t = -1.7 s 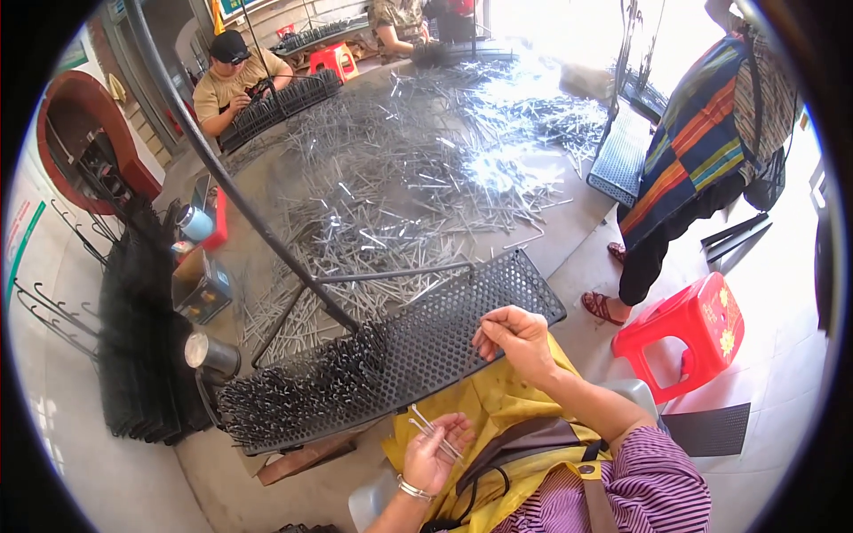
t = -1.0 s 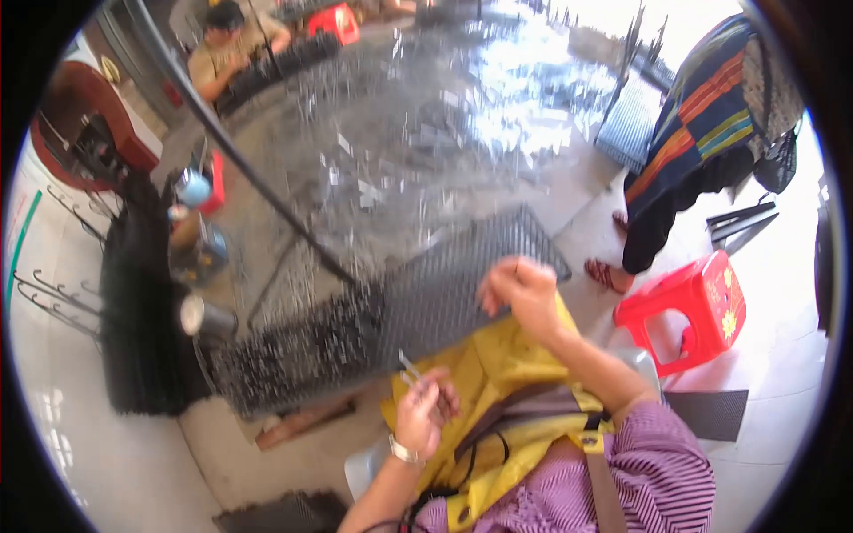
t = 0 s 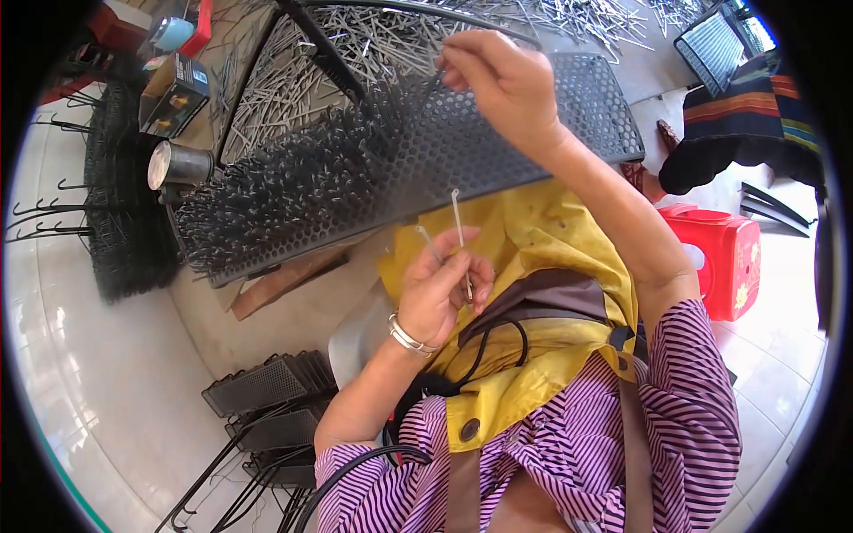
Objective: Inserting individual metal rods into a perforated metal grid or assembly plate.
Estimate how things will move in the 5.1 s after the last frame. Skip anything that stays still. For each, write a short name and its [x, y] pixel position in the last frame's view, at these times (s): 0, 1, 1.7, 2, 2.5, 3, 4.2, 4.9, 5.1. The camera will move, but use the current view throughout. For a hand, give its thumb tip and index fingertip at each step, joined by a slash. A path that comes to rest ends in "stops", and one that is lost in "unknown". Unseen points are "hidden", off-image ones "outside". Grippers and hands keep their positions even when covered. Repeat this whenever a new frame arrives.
thin metal rod: [461, 237] [460, 177] [422, 96] [439, 99] [396, 99] [394, 99] hidden hidden hidden
thin metal rod: [439, 257] [440, 262] [446, 264] [448, 265] [447, 265] hidden [405, 95] hidden hidden
left hand: [465, 253]/[475, 233] [445, 239]/[475, 228] unknown
right hand: [456, 55]/[448, 48] [476, 131]/[475, 128] [440, 90]/[437, 84] [457, 78]/[458, 73] [418, 87]/[412, 80] [408, 100]/[407, 90] [430, 76]/[424, 68] [422, 124]/[422, 108] [394, 139]/[395, 124]

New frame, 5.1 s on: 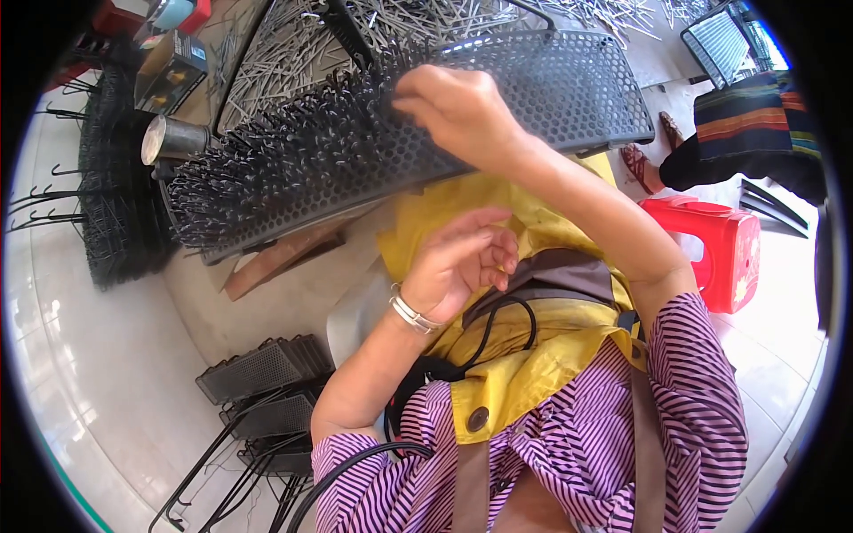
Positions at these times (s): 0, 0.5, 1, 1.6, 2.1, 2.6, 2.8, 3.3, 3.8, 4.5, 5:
left hand: [484, 232]/[508, 214] [474, 234]/[496, 212] [498, 212]/[512, 195] [600, 4]/[593, 5] outside outside outside outside outside stops
right hand: [404, 104]/[405, 89] [472, 77]/[465, 64] [625, 63]/[622, 58] [620, 25]/[632, 17] outside [536, 1]/outside [527, 7]/outside [544, 25]/outside [546, 10]/outside [534, 6]/outside outside

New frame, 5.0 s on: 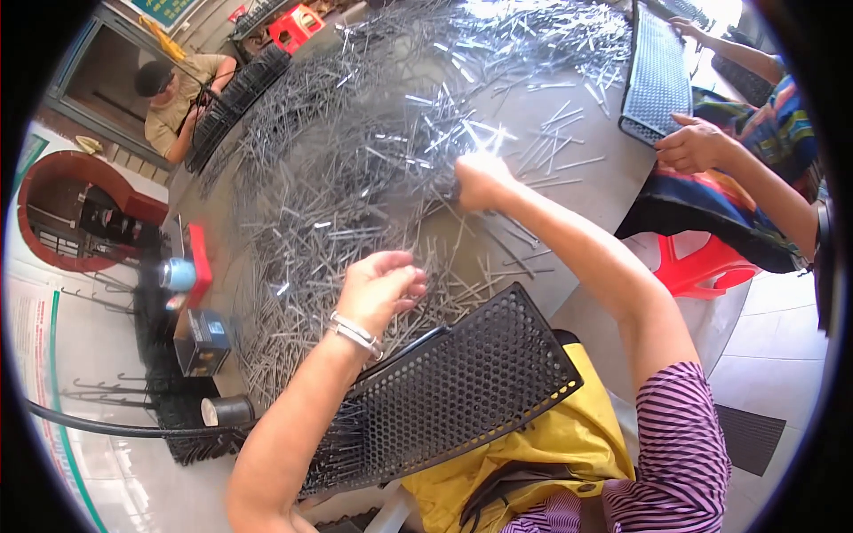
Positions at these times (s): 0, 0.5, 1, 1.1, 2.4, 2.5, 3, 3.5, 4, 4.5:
bundle of thin metal rods: [469, 165] [436, 162] [294, 214] [285, 217] [376, 366] [392, 383] [404, 458] [451, 456] [447, 480] [462, 495]
left hand: [412, 267]/[412, 259] [396, 215]/[402, 229] [287, 183]/[304, 183] [268, 195]/[278, 196] [391, 327]/[394, 339] [400, 344]/[403, 354] [417, 449]/[420, 450] [463, 454]/[458, 439] [460, 479]/[462, 461] [476, 504]/[478, 480]
right hand: [471, 193]/[473, 185] [429, 172]/[423, 142] [338, 242]/[313, 213] [378, 236]/[359, 208] [435, 439]/[434, 445] [451, 460]/[456, 468] [530, 483]/[536, 486] [470, 474]/[475, 466] [468, 476]/[477, 434] [437, 457]/[426, 451]

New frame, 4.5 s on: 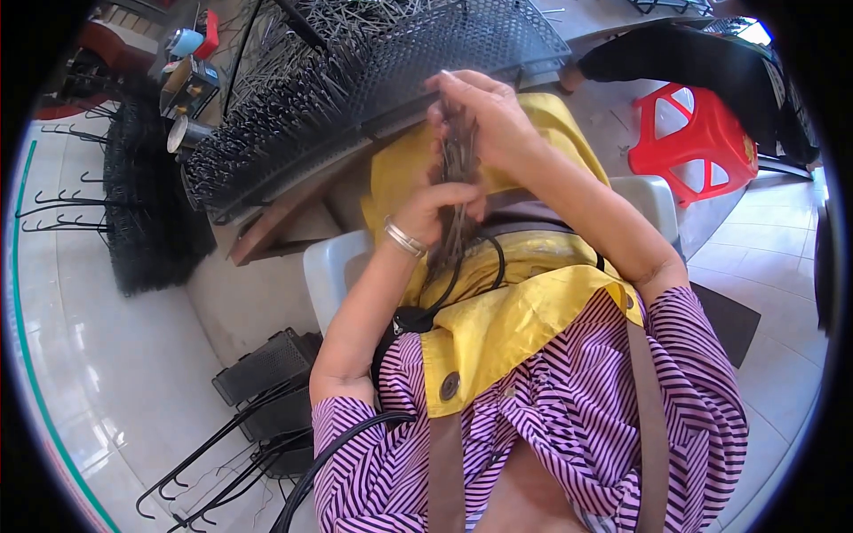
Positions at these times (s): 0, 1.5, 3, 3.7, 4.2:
bundle of thin metal rods: [457, 176] [388, 141] [432, 164] [436, 184] [431, 186]
thin metal rod: hidden hidden [485, 40] [389, 24] hidden
left hand: [474, 190]/[476, 165] [390, 104]/[386, 112] [457, 150]/[453, 153] [462, 174]/[461, 179] [457, 172]/[458, 174]
right hand: [449, 79]/[432, 92] [442, 186]/[450, 190] [500, 13]/[497, 15] outside [411, 48]/[420, 49]

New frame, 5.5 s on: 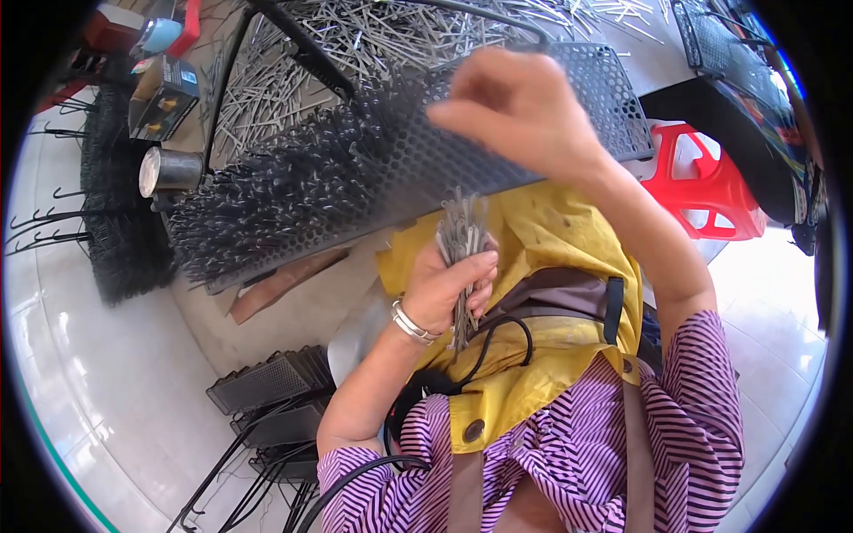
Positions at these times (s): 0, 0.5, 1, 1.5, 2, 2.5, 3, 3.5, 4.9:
bundle of thin metal rods: [462, 261] [462, 254] [455, 249] [449, 249] [448, 243] [460, 273] [480, 289] [470, 270] [461, 262]
left hand: [492, 257]/[493, 248] [487, 245]/[487, 239] [479, 242]/[480, 236] [476, 239]/[476, 234] [472, 235]/[473, 228] [481, 271]/[483, 258] [500, 297]/[500, 291] [492, 269]/[490, 263] [487, 258]/[489, 252]
right hand: [454, 106]/[463, 106] [800, 240]/[773, 369] [803, 252]/[768, 402] [773, 210]/[759, 378] [772, 198]/[774, 379] [451, 217]/[447, 183] [478, 234]/[464, 228] [480, 232]/[475, 223] [511, 189]/[505, 187]

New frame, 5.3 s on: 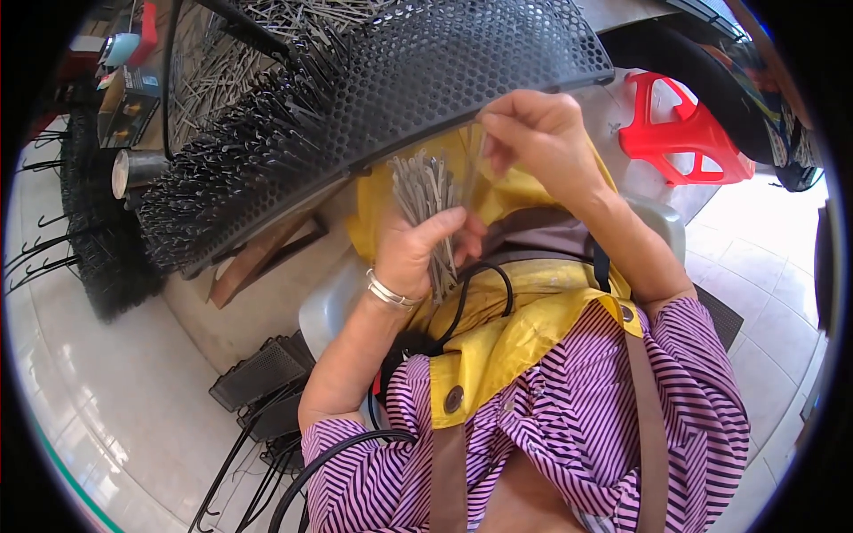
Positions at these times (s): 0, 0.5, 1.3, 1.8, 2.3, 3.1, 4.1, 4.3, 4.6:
thin metal rod: [475, 163] [446, 8] [368, 3] [373, 0] [372, 11] hidden hidden hidden hidden
thin metal rod: hidden [459, 172] [465, 173] [465, 174] [468, 175] [446, 169] [354, 23] [340, 24] [366, 21]
right hand: [486, 123]/[478, 129] outside outside outside outside [447, 107]/[444, 99] outside outside outside

